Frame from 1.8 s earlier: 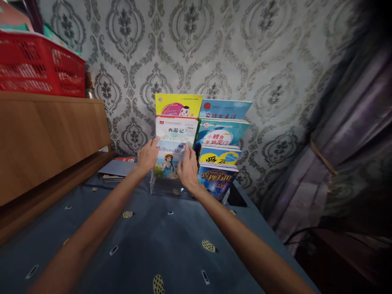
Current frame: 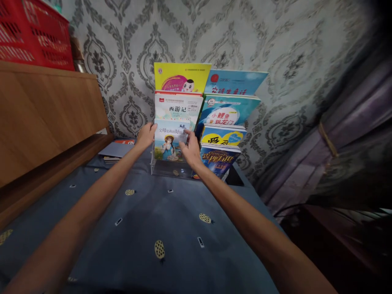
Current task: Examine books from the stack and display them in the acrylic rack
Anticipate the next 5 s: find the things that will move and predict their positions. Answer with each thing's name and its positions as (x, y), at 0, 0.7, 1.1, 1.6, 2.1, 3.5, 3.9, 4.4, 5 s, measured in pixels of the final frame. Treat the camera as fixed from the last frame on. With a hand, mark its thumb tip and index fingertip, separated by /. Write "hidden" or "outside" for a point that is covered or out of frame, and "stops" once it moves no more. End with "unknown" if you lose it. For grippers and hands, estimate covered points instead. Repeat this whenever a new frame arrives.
gray notebook: (115, 150) (115, 150) (115, 150) (119, 150) (117, 154) (173, 211) stops
right hand: (180, 142)/(183, 131) (181, 150)/(182, 138) (181, 153)/(181, 141) (179, 163)/(177, 152) (168, 202)/(162, 195) (166, 206)/(159, 200) (164, 203)/(152, 193) (169, 194)/(165, 184) (185, 191)/(178, 182)

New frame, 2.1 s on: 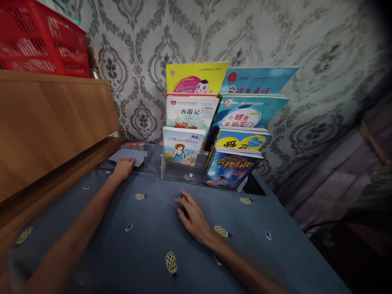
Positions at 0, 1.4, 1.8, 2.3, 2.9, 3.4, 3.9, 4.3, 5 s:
gray notebook: (127, 157) (185, 221) (185, 220) (184, 220) (183, 220) (185, 221) (186, 220) (182, 219) (181, 217)
left hand: (132, 165)/(135, 163) (165, 237)/(183, 241) (166, 221)/(174, 219) (170, 212)/(168, 209) (176, 203)/(181, 195) (196, 220)/(203, 215) (199, 261)/(214, 261) (167, 193)/(172, 192) (164, 193)/(171, 193)
right hand: (179, 210)/(172, 202) (178, 215)/(170, 207) (175, 211)/(163, 199) (179, 201)/(175, 190) (197, 198)/(189, 188) (196, 198)/(189, 188) (193, 203)/(190, 189) (190, 203)/(184, 196) (157, 242)/(151, 226)

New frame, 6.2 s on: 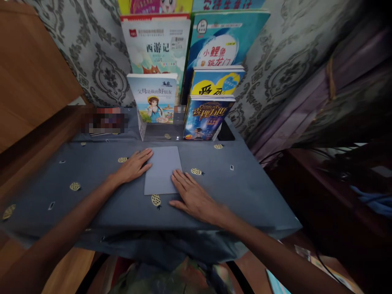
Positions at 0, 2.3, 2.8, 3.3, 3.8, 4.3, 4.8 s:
gray notebook: (164, 169) (156, 150) (154, 143) (148, 58) (155, 79) (155, 95) (155, 94)
left hand: (151, 165)/(154, 154) (139, 139)/(152, 139) (142, 137)/(148, 134) (127, 61)/(134, 71) (136, 82)/(136, 84) (138, 92)/(138, 94) (136, 94)/(135, 92)
right hand: (169, 203)/(168, 177) (164, 146)/(158, 144) (160, 148)/(159, 143) (165, 83)/(167, 73) (169, 93)/(168, 85) (171, 99)/(171, 96) (175, 104)/(176, 99)

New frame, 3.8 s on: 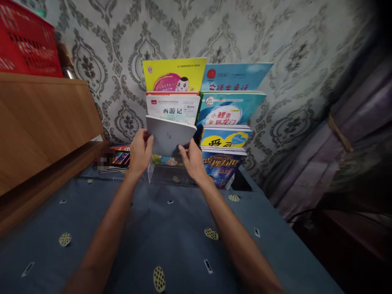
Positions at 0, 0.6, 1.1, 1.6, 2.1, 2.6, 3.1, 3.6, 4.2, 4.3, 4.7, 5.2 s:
gray notebook: (169, 138) (167, 147) stops
red and black glossy magazine: (115, 159) (115, 159) (115, 159) (115, 159) (115, 159) (115, 159) (115, 159) (116, 160) (116, 160) (117, 162) (113, 182) (155, 217)
left hand: (152, 135)/(151, 136) (152, 141)/(151, 142) (150, 142)/(149, 140) (150, 142)/(151, 146) (150, 142)/(152, 146) (150, 142)/(151, 145) (150, 144)/(150, 144) (128, 159)/(125, 154) (125, 167)/(124, 164) (124, 170)/(123, 165) (116, 196)/(120, 188) (176, 254)/(179, 233)
right hand: (180, 145)/(179, 137) (182, 149)/(181, 145) (185, 153)/(186, 147) (183, 160)/(185, 148) (187, 158)/(185, 152) (185, 155)/(183, 150) (187, 156)/(182, 151) (185, 153)/(186, 162) (161, 182)/(159, 181) (157, 202)/(153, 196) (166, 221)/(160, 209) (170, 210)/(163, 201)

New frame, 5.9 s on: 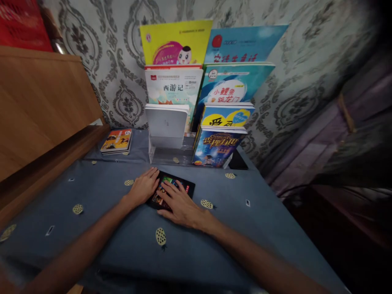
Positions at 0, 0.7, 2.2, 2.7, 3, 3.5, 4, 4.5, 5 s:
red and black glossy magazine: (171, 193) (206, 201) (214, 224) (209, 214) (210, 214) (205, 205) (204, 206) (204, 207) (202, 204)
left hand: (157, 179)/(159, 172) (195, 180)/(198, 175) (190, 187)/(193, 184) (159, 183)/(159, 175) (181, 192)/(182, 188) (188, 188)/(188, 185) (190, 185)/(193, 182) (190, 185)/(192, 182) (200, 186)/(205, 179)
right hand: (157, 213)/(156, 192) (198, 209)/(195, 191) (199, 195)/(191, 189) (238, 183)/(230, 178) (228, 191)/(221, 185) (219, 187)/(212, 181) (199, 191)/(188, 176) (221, 182)/(210, 174) (222, 178)/(212, 173)

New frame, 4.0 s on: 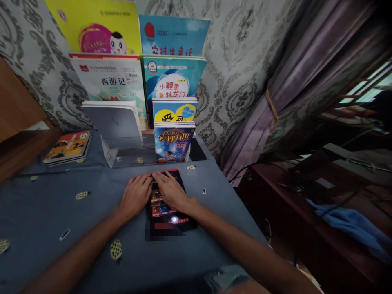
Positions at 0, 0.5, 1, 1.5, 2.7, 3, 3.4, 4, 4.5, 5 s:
red and black glossy magazine: (169, 201) (169, 202) (167, 200) (167, 202) (171, 200) (168, 200) (168, 201) (169, 200) (169, 222) (174, 239)
left hand: (150, 185)/(155, 181) (151, 184)/(154, 181) (161, 184)/(167, 175) (180, 206)/(192, 202) (146, 177)/(154, 177) (146, 178)/(155, 179) (151, 181)/(155, 179) (156, 190)/(157, 179) (155, 209)/(160, 195) (153, 219)/(163, 216)
right hand: (161, 188)/(150, 175) (180, 176)/(171, 170) (181, 172)/(172, 168) (180, 175)/(173, 168) (152, 194)/(145, 187) (153, 216)/(145, 210) (152, 247)/(144, 233) (187, 253)/(180, 226) (198, 287)/(183, 265) (201, 274)/(186, 250)

